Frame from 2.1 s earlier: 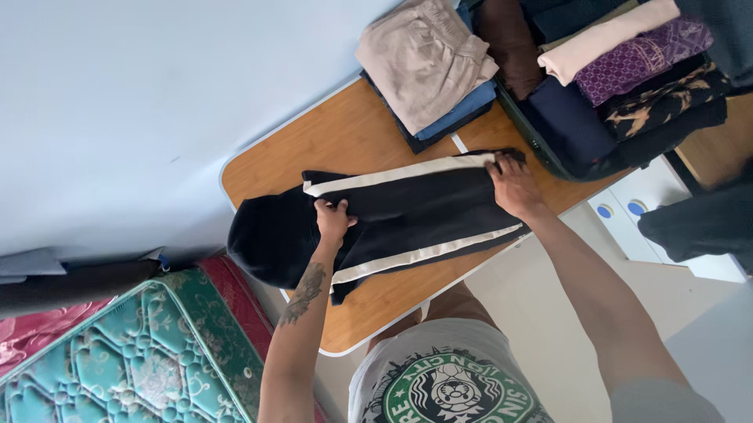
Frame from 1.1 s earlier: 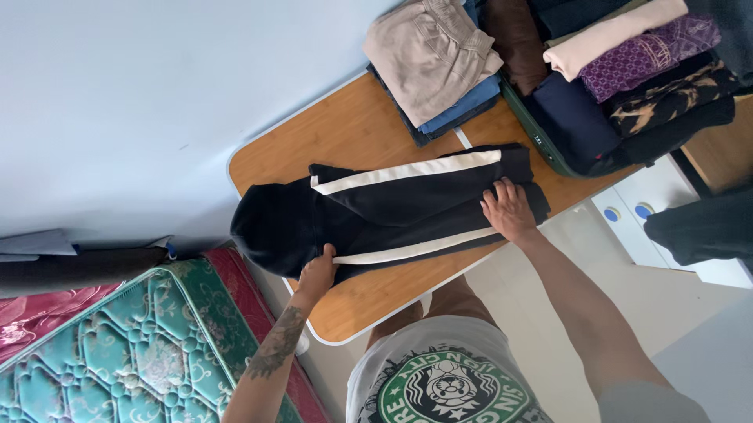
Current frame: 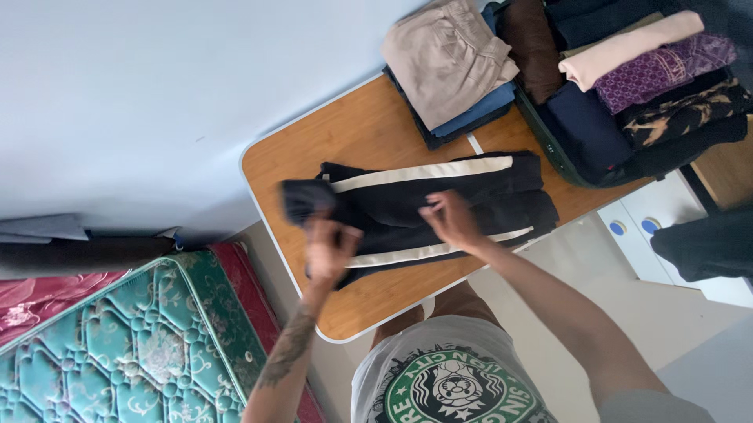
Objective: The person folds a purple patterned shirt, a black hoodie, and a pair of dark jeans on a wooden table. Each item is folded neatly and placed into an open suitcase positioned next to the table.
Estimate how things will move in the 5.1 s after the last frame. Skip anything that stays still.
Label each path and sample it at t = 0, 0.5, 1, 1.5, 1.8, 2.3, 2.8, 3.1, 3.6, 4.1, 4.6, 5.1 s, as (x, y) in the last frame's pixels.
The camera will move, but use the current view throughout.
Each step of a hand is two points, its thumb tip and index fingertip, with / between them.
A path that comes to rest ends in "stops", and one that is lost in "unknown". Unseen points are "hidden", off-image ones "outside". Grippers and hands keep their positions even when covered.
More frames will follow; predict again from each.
black hoodie with white stripes: (414, 214) (420, 213) (422, 214) (425, 215) (426, 216) (428, 216) (425, 220) (426, 220) (428, 218) (428, 220) (425, 215) (418, 223)
left hand: (351, 234)/(338, 232) (374, 229)/(360, 210) (356, 185)/(351, 189) (371, 201)/(371, 181) (373, 199)/(372, 186) (337, 246)/(331, 236) (358, 245)/(338, 222) (341, 229)/(336, 217) (375, 252)/(363, 218) (378, 243)/(381, 212) (410, 240)/(404, 211) (402, 240)/(393, 221)
right hand: (426, 211)/(432, 194) (381, 235)/(385, 218) (396, 236)/(401, 233) (388, 233)/(400, 230) (405, 236)/(408, 241) (396, 220)/(412, 206) (415, 199)/(418, 198) (418, 202)/(421, 202) (405, 222)/(398, 201) (417, 196)/(425, 174) (509, 194)/(533, 200) (494, 192)/(511, 192)

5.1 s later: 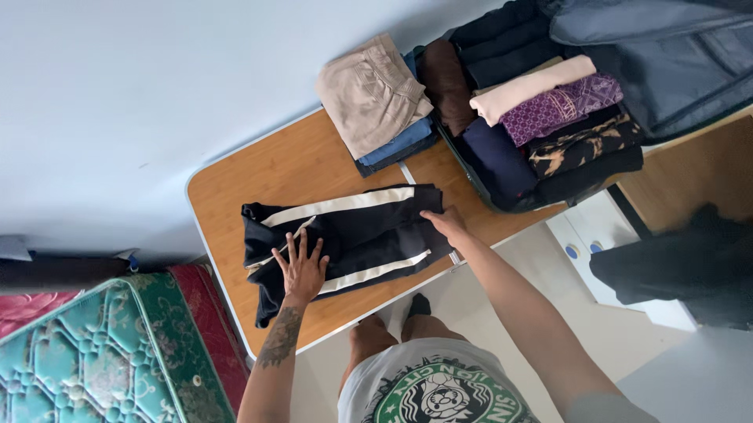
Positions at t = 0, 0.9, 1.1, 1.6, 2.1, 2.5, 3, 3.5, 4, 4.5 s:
black hoodie with white stripes: (347, 241) (344, 240) (340, 241) (363, 223) (355, 226) (357, 228) (394, 227) (407, 227) (406, 227) (398, 231)
left hand: (327, 257)/(320, 239) (326, 260)/(320, 239) (326, 261)/(320, 239) (360, 242)/(355, 220) (332, 205)/(338, 197) (326, 198)/(324, 195) (419, 202)/(415, 187) (392, 170)/(369, 151) (335, 181)/(327, 176) (333, 186)/(322, 195)
right hand: (422, 212)/(442, 212) (426, 220)/(442, 232) (421, 226)/(426, 235) (437, 192)/(446, 186) (334, 246)/(335, 226) (380, 234)/(381, 227) (474, 222)/(485, 214) (504, 237)/(502, 236) (510, 232)/(507, 232) (481, 227)/(504, 226)

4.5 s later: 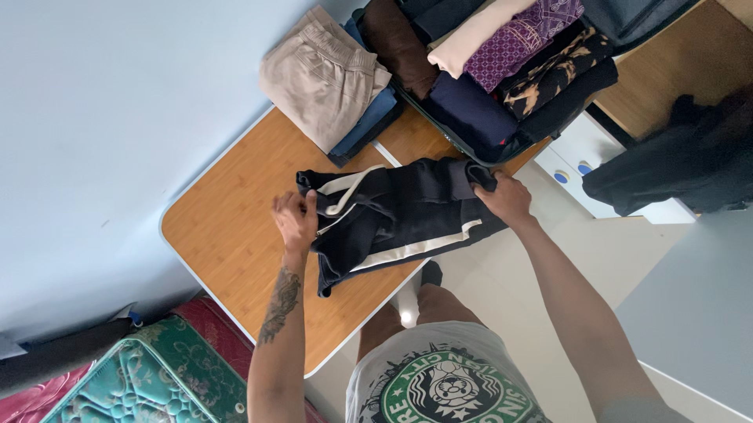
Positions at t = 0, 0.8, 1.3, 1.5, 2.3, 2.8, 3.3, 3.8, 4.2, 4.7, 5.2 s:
black hoodie with white stripes: (394, 219) (400, 219) (377, 236) (349, 248) (337, 230) (342, 236) (264, 221) (281, 247) (296, 255) (291, 259) (286, 255)
left hand: (314, 194)/(307, 206) (327, 196)/(324, 190) (327, 218)/(314, 208) (304, 210)/(328, 201) (342, 233)/(321, 208) (314, 231)/(306, 219) (216, 237)/(212, 228) (273, 253)/(264, 259) (264, 241)/(230, 239) (259, 246)/(257, 239) (272, 250)/(262, 256)
right hand: (473, 189)/(494, 180) (483, 173)/(483, 170) (438, 175)/(448, 172) (350, 201)/(364, 199) (364, 231)/(360, 201) (370, 212)/(367, 203) (316, 269)/(305, 249) (321, 228)/(335, 215) (321, 193)/(341, 171) (318, 193)/(314, 192) (322, 209)/(337, 201)

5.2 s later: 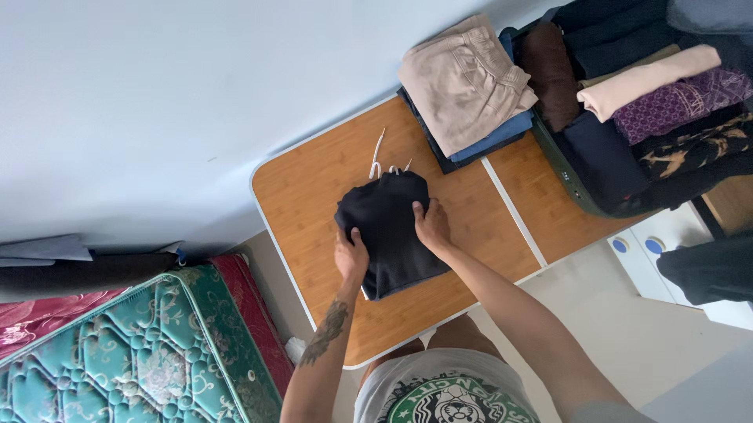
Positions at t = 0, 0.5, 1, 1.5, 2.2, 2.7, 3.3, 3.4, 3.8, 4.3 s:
black hoodie with white stripes: (389, 233) (391, 230) (401, 249) (423, 169) (480, 47) (477, 59) stops
left hand: (356, 223)/(341, 226) (371, 241)/(340, 238) (371, 244)/(362, 239) (380, 163)/(368, 147) (442, 103)/(429, 63) (481, 117)/(475, 75) (603, 210)/(643, 170) (626, 227)/(674, 192) (706, 271)/outside outside
right hand: (417, 200)/(430, 197) (419, 220)/(437, 209) (426, 233)/(436, 227) (457, 150)/(477, 128) (486, 96)/(504, 64) (511, 123)/(526, 87) (622, 207)/(638, 185) (649, 231)/(669, 208) (733, 291)/(749, 275) outside

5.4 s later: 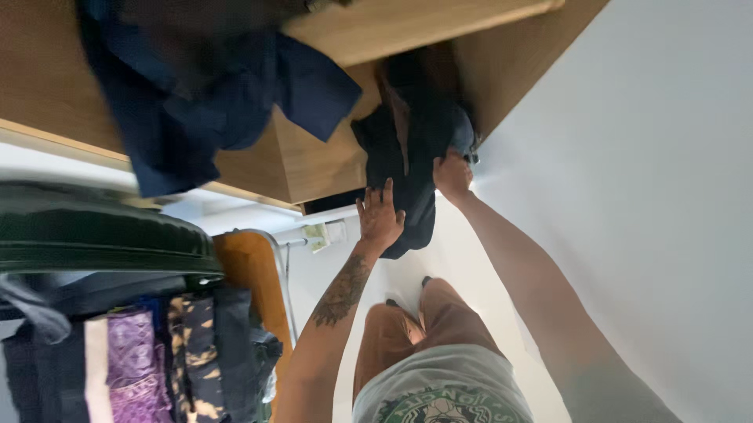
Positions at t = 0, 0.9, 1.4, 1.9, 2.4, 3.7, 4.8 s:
dark jeans: (412, 159) (385, 231) (355, 341) outside outside outside outside
left hand: (403, 212)/(388, 178) (352, 237)/(341, 212) (307, 378)/(312, 350) outside outside outside outside
right hand: (437, 158)/(448, 153) (423, 194)/(423, 191) (411, 274)/(410, 251) outside outside outside/(363, 372) outside

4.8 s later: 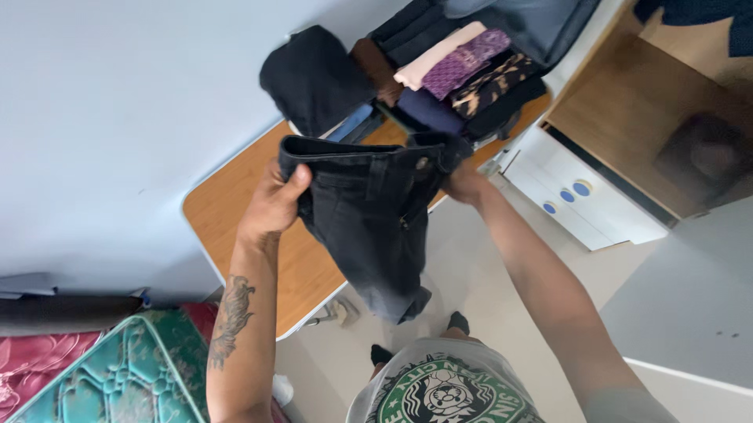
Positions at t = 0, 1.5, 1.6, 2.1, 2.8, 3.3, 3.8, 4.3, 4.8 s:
dark jeans: (371, 211) (287, 234) (294, 239) (302, 240) stops
left hand: (304, 170)/(322, 163) (267, 233)/(264, 224) (279, 231)/(280, 224) (289, 224)/(288, 225) (285, 216)/(284, 215) (282, 214)/(282, 212) (281, 209)/(280, 207) (278, 203)/(276, 199) (276, 203)/(275, 202)
right hand: (429, 163)/(417, 154) (281, 210)/(293, 208) (287, 217)/(301, 217) (302, 219)/(309, 222) (302, 218)/(310, 221) (287, 212)/(294, 203) (297, 202)/(303, 204) (293, 204)/(298, 209) (293, 204)/(298, 210)

